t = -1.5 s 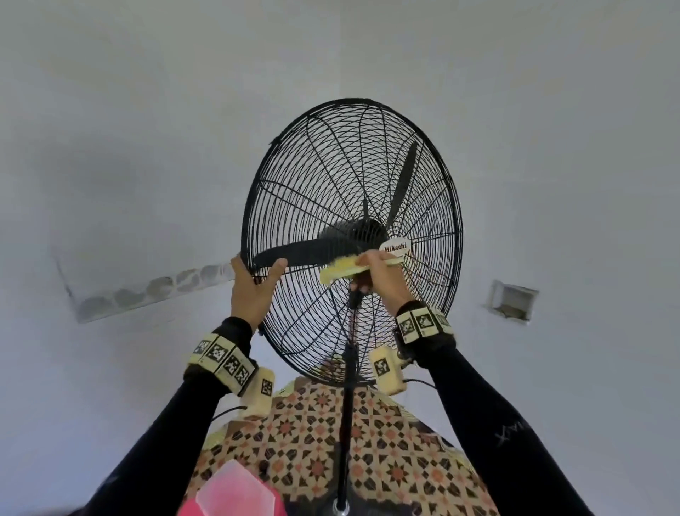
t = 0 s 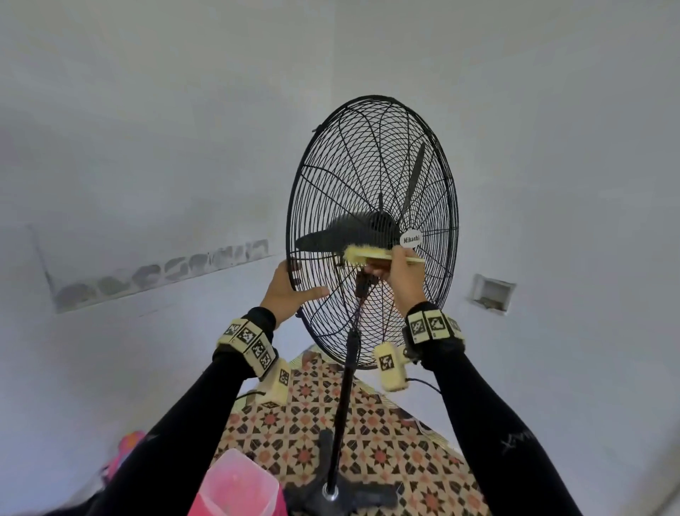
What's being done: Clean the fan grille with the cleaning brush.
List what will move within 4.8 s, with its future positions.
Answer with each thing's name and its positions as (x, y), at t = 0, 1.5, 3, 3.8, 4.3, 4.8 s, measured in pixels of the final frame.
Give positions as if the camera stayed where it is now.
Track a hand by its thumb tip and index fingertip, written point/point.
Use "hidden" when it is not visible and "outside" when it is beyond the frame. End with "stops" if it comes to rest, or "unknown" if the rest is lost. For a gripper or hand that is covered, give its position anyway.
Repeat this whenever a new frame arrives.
yellow-green cleaning brush: (374, 255) (290, 264) (309, 314) (341, 328) (357, 338) (364, 320)
black pedestal fan with wire grille: (376, 230) (368, 234) (386, 232) (391, 233) (400, 234) (406, 231)
left hand: (332, 288)/(304, 263) (310, 307)/(306, 279) (260, 254)/(300, 273) (267, 258)/(297, 270) (279, 261)/(303, 273) (292, 263)/(313, 273)
right hand: (390, 251)/(382, 254) (302, 253)/(303, 259) (311, 342)/(296, 302) (340, 340)/(346, 350) (346, 364)/(354, 364) (356, 330)/(359, 332)

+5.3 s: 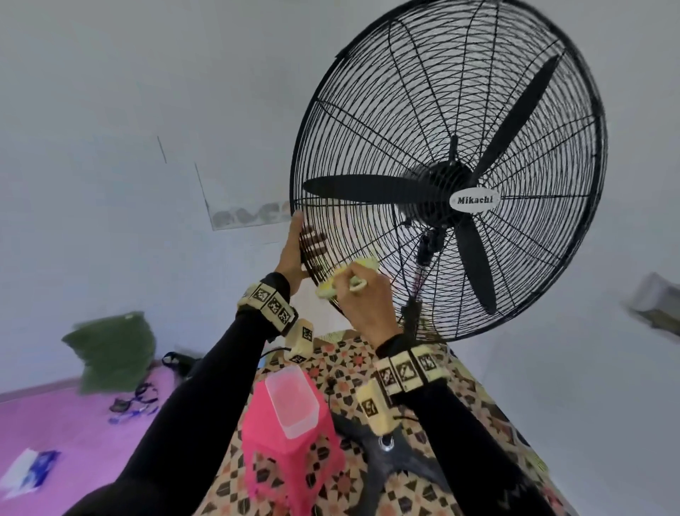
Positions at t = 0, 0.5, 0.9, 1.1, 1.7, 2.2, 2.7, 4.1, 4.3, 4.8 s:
yellow-green cleaning brush: (345, 278) (343, 252) (364, 256) (370, 227) (386, 267) (395, 249) (411, 210) (445, 232) (457, 199) (453, 235)
black pedestal fan with wire grille: (447, 185) (447, 185) (453, 185) (462, 182) (462, 181) (459, 182) (457, 183) (452, 183) stops
left hand: (301, 207)/(319, 227) (303, 213)/(320, 228) (311, 216)/(316, 231) (322, 223)/(320, 237) (329, 234)/(312, 241) (332, 236)/(310, 241) (333, 236)/(314, 244) (337, 201)/(312, 206) stops
right hand: (338, 270)/(337, 285) (354, 244)/(346, 256) (366, 249)/(359, 261) (364, 238)/(365, 238) (378, 273)/(374, 269) (402, 234)/(393, 245) (418, 209)/(406, 218) (458, 219)/(449, 233) (466, 203)/(455, 210) (473, 219)/(464, 234)

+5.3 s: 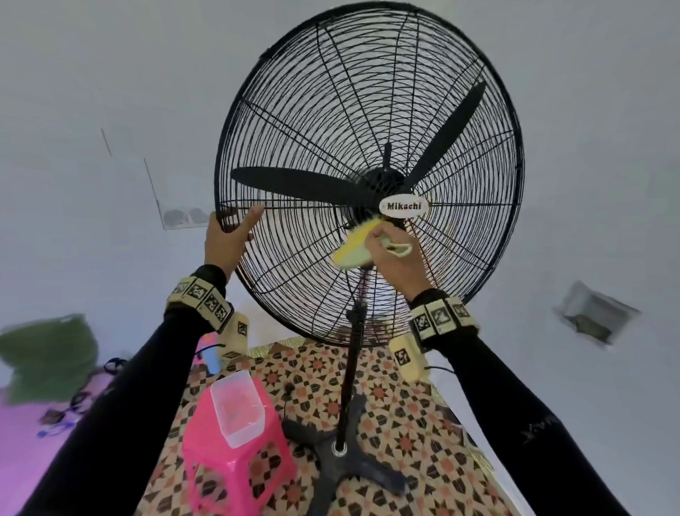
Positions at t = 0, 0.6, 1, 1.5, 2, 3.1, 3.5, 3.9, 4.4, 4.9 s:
yellow-green cleaning brush: (360, 246) (392, 231) (361, 245) (334, 256) (317, 266) (235, 308) (245, 309) (242, 307) (283, 300) (313, 351)
black pedestal fan with wire grille: (377, 189) (371, 190) (372, 193) (360, 192) (339, 190) (324, 193) (321, 195) (321, 196) (324, 196) (335, 198)
left hand: (258, 205)/(241, 212) (263, 235)/(244, 241) (264, 244)/(246, 249) (264, 253)/(250, 252) (263, 258)/(251, 255) (249, 262)/(252, 257) stops
right hand: (375, 236)/(373, 243) (400, 235)/(392, 237) (365, 251)/(358, 254) (338, 261)/(330, 265) (315, 278)/(308, 280) (209, 329)/(213, 327) (227, 334)/(226, 332) (224, 325)/(227, 329) (261, 310)/(259, 313) (293, 383)/(292, 373)

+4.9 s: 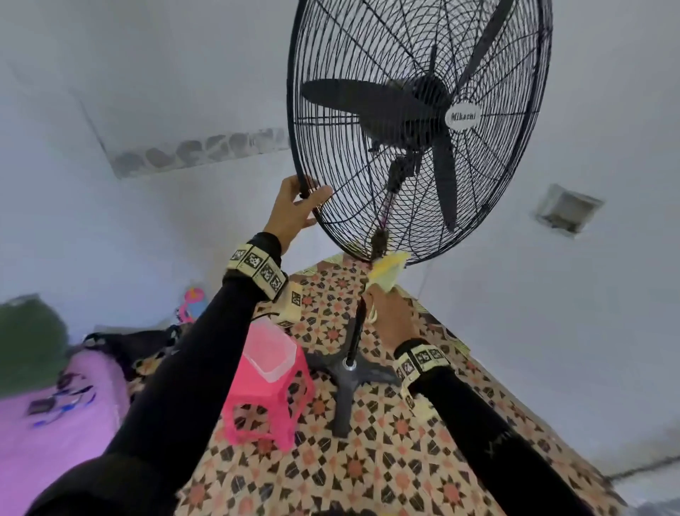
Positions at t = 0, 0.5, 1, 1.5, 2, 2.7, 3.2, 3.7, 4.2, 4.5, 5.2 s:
yellow-green cleaning brush: (386, 272) (390, 279) (389, 274) (350, 260) (359, 271) (364, 223) (365, 226) (375, 238) (403, 239) (398, 224) (417, 227)
black pedestal fan with wire grille: (421, 107) (426, 108) (416, 114) (405, 114) (403, 113) (406, 112) (425, 112) (433, 114) (432, 111) stops
left hand: (328, 189)/(313, 183) (326, 192)/(313, 186) (327, 193)/(312, 189) (329, 193)/(314, 190) (329, 192)/(313, 190) (330, 193)/(313, 188) (348, 192)/(311, 188) (347, 188)/(314, 193) (333, 190)/(295, 196) (338, 190)/(329, 195) (354, 200)/(323, 205)
right hand: (374, 305)/(369, 296) (386, 297)/(387, 268) (376, 294)/(380, 288) (337, 286)/(351, 268) (348, 285)/(363, 278) (374, 240)/(393, 218) (378, 244)/(373, 229) (389, 252)/(380, 253) (395, 272)/(403, 257) (399, 246)/(407, 249) (416, 227)/(416, 224)

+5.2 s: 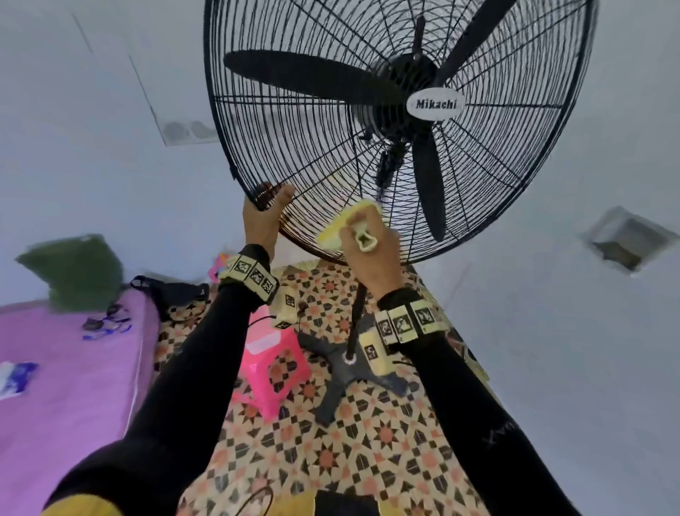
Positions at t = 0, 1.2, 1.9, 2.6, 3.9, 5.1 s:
yellow-green cleaning brush: (347, 226) (372, 211) (363, 180) (376, 162) (428, 163) (427, 111)
right hand: (345, 225)/(348, 222) (366, 213)/(366, 212) (369, 193)/(370, 192) (384, 170)/(383, 168) (428, 150)/(456, 126) (441, 108)/(462, 84)

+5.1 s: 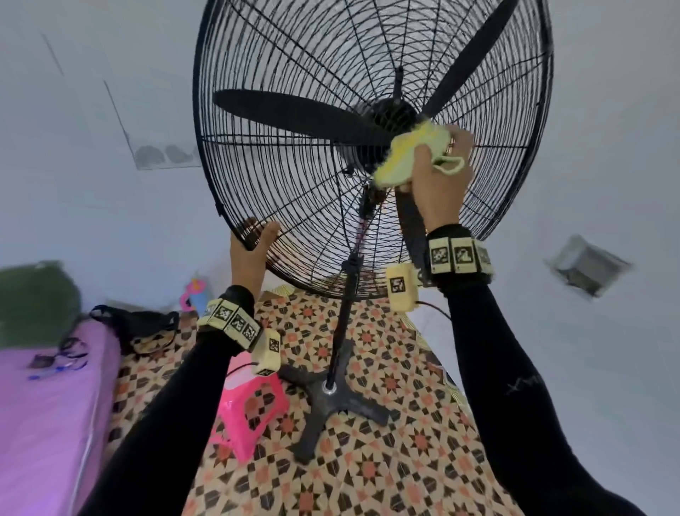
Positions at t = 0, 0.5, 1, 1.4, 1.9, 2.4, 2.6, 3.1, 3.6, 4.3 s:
yellow-green cleaning brush: (413, 153) (427, 162) (408, 188) (390, 213) (357, 263) (358, 270) (362, 259) (334, 292) (346, 269) (352, 293)
black pedestal fan with wire grille: (382, 131) (384, 133) (386, 134) (384, 133) (376, 134) (370, 134) (372, 134) (362, 133) stops
left hand: (275, 222)/(258, 219) (277, 222)/(255, 217) (278, 220)/(260, 220) (281, 225)/(260, 223) (279, 228)/(242, 226) (291, 240)/(280, 231) (307, 255)/(288, 242) (304, 260)/(291, 246) (306, 256)/(285, 236) (305, 261)/(291, 246)
right hand: (426, 152)/(445, 131) (433, 166)/(451, 142) (411, 195)/(426, 167) (396, 216)/(408, 189) (365, 255)/(371, 230) (371, 268)/(381, 241) (366, 268)/(385, 242) (338, 296)/(352, 271) (362, 269)/(370, 246) (358, 315)/(383, 300)

